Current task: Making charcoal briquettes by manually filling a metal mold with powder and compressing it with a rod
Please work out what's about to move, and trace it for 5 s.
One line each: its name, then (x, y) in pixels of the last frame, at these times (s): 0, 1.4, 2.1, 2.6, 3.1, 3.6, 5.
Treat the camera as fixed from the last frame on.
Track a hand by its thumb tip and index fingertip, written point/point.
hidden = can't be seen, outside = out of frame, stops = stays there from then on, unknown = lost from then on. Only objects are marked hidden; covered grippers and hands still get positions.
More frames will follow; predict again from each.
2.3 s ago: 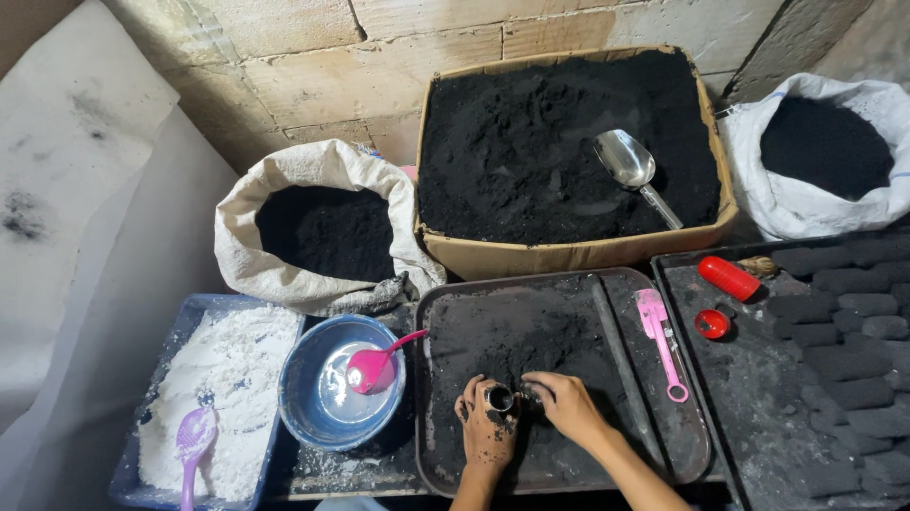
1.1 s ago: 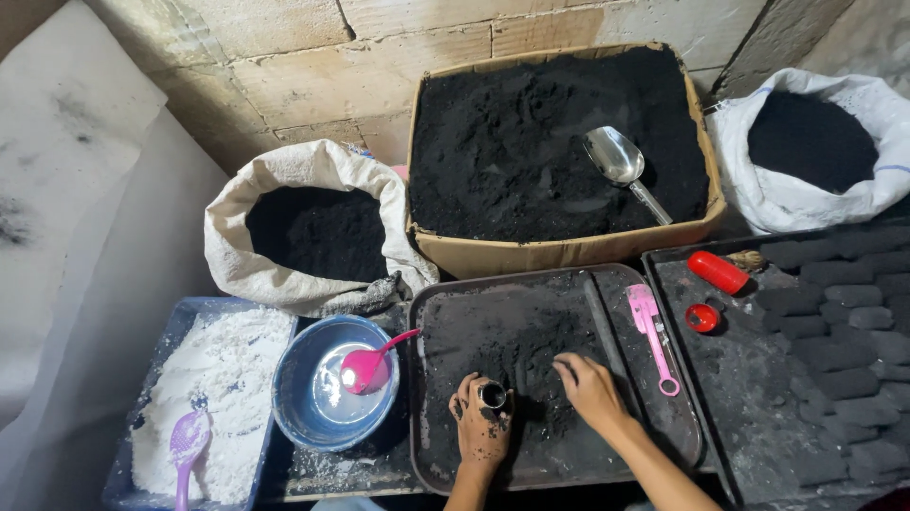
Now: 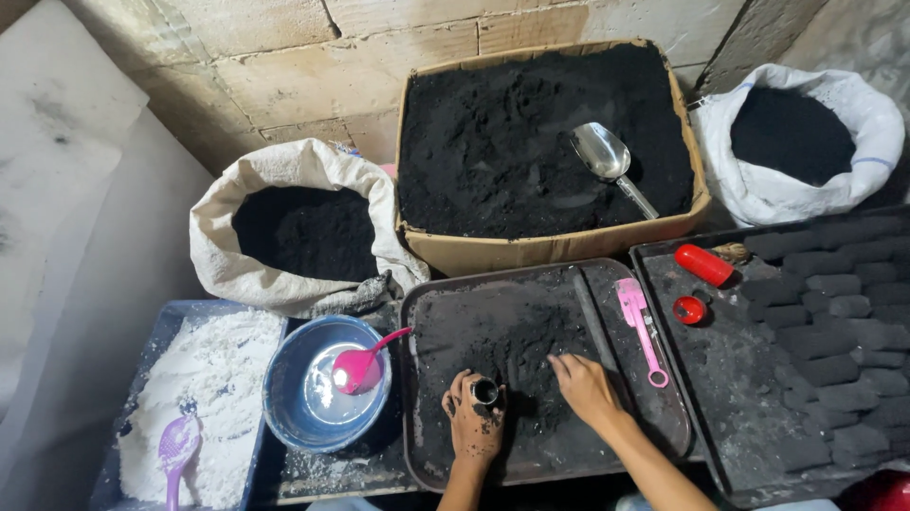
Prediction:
right hand: (552, 364)/(558, 371) (521, 343)/(544, 308) (518, 354)/(525, 384) (505, 336)/(503, 376) (478, 371)/(456, 380) (530, 414)/(516, 384) (487, 335)/(489, 377)

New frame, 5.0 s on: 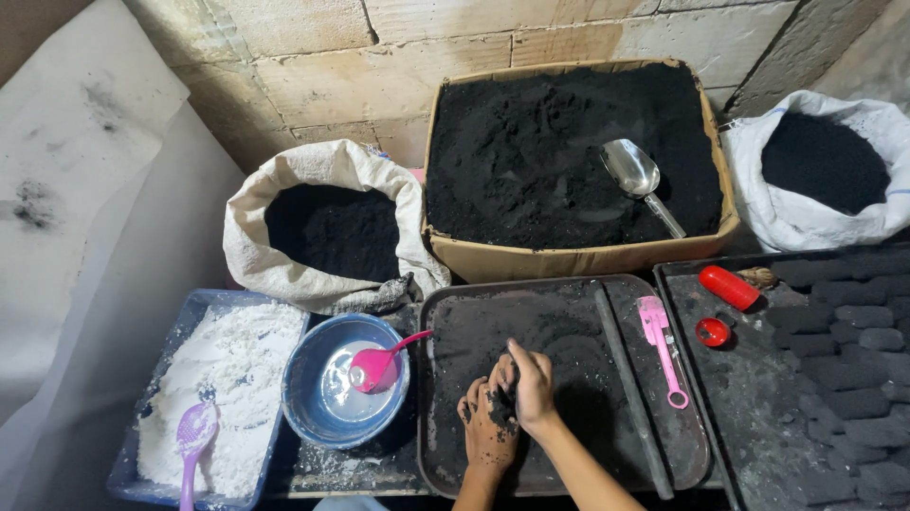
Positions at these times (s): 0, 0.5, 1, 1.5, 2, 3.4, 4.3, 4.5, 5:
long dark tamping rod: (631, 387) (631, 387) (631, 387) (631, 387) (631, 387) (632, 384) (646, 333) (608, 329) (526, 363)
left hand: (509, 402)/(501, 377) (520, 408)/(496, 380) (516, 407)/(499, 384) (514, 402)/(506, 384) (519, 410)/(508, 385) (522, 383)/(517, 394) (521, 382)/(514, 396) (525, 390)/(513, 395) (523, 393)/(513, 395)
right hand: (511, 343)/(511, 384) (502, 358)/(483, 364) (505, 380)/(496, 373) (497, 385)/(487, 384) (499, 382)/(482, 386) (620, 373)/(633, 366) (629, 319)/(618, 357) (586, 325)/(578, 357) (517, 338)/(528, 362)

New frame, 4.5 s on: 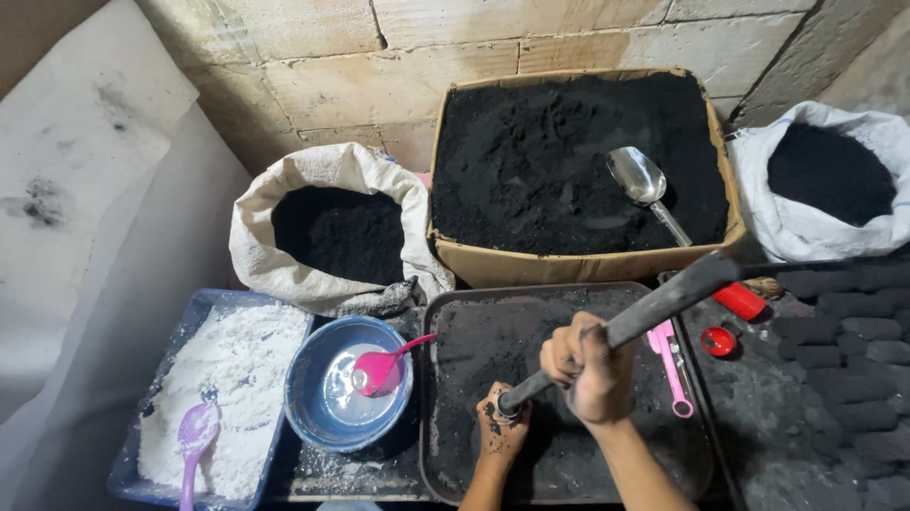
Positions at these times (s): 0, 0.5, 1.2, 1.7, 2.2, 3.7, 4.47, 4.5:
long dark tamping rod: (614, 335) (535, 367) (489, 363) (505, 373) hidden (525, 368) (565, 403) (565, 404)
left hand: (527, 396)/(515, 401) (525, 399)/(515, 400) (520, 400)/(512, 401) (520, 388)/(510, 385) (524, 386)/(513, 381) (530, 407)/(521, 390) stops
right hand: (592, 330)/(583, 363) (522, 342)/(533, 367) (482, 334)/(500, 381) (492, 344)/(521, 386) (506, 334)/(531, 380) (472, 370)/(507, 399) (518, 382)/(563, 417) (518, 385)/(567, 416)

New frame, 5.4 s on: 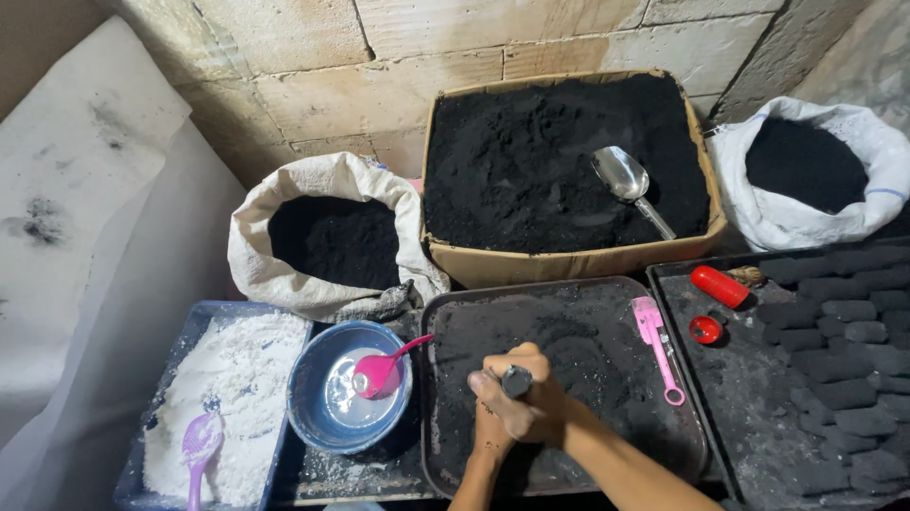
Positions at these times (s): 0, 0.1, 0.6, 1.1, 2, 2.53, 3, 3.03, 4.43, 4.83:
long dark tamping rod: (515, 383) (512, 373) (516, 361) (509, 356) (502, 335) (482, 351) (497, 382) (496, 384) (546, 371) (562, 378)
left hand: (524, 384)/(533, 374) (525, 381)/(536, 373) (518, 367)/(530, 355) (523, 378)/(529, 362) (521, 398)/(520, 377) (528, 397)/(525, 379) (485, 371)/(503, 376) (484, 377)/(506, 377) (522, 391)/(514, 381) (522, 393)/(508, 400)
right hand: (472, 377)/(516, 398) (468, 370)/(510, 395) (473, 363)/(514, 388) (467, 362)/(510, 383) (455, 335)/(501, 359) (444, 352)/(488, 372) (465, 379)/(511, 393) (465, 380)/(512, 393) (502, 357)/(550, 386) (520, 359)/(552, 400)

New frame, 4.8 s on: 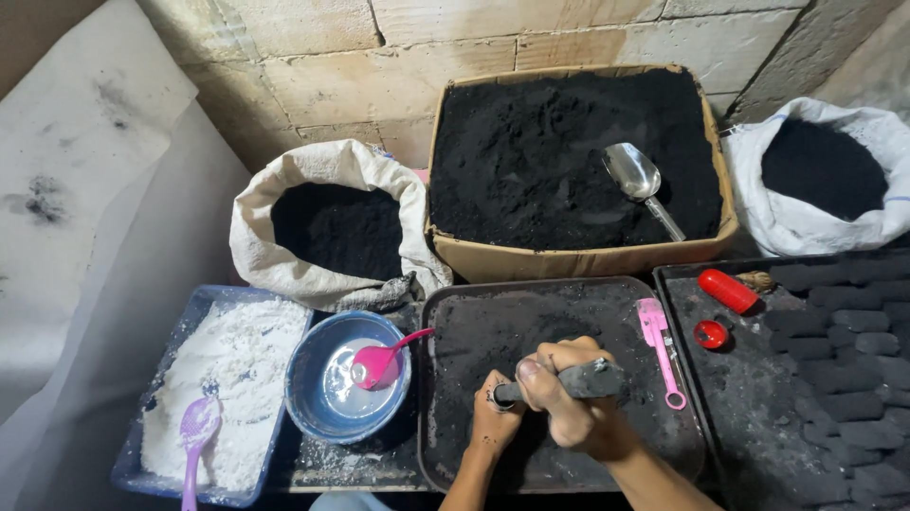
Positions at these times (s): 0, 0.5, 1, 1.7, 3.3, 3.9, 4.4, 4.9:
long dark tamping rod: (563, 383) (506, 356) (505, 357) (513, 356) (505, 374) (521, 365) (513, 364) (482, 389)
left hand: (521, 391)/(506, 398) (516, 388)/(513, 361) (515, 368)/(515, 357) (520, 382)/(514, 377) (509, 373)/(519, 383) (593, 411)/(579, 413) (560, 367)/(555, 366) (529, 421)/(525, 416)
right hand: (520, 362)/(551, 404) (465, 358)/(512, 378) (462, 357)/(508, 378) (469, 356)/(515, 376) (460, 371)/(506, 390) (473, 364)/(517, 384) (466, 361)/(513, 383) (446, 380)/(495, 397)

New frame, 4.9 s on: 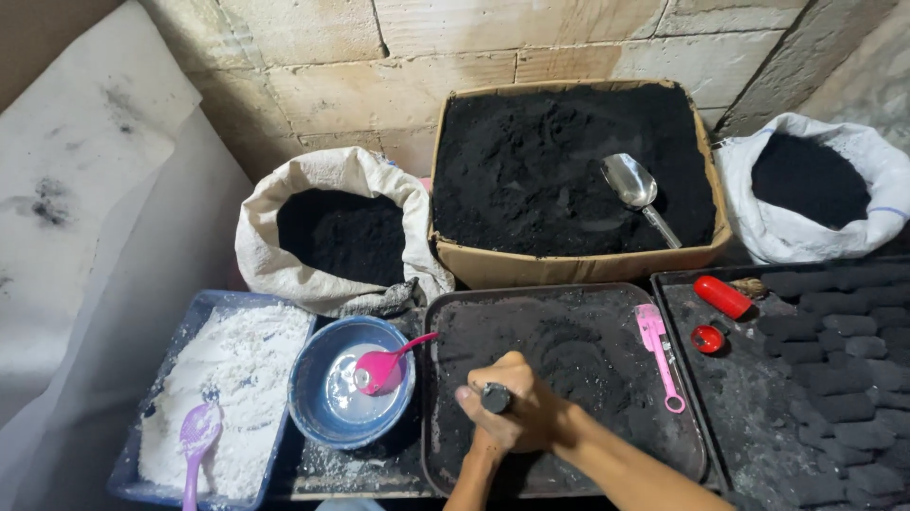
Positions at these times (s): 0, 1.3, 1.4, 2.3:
long dark tamping rod: (495, 399) (527, 373) (529, 370) (537, 380)
right hand: (459, 391)/(507, 407) (483, 372)/(526, 391) (485, 371)/(533, 383) (494, 372)/(540, 395)

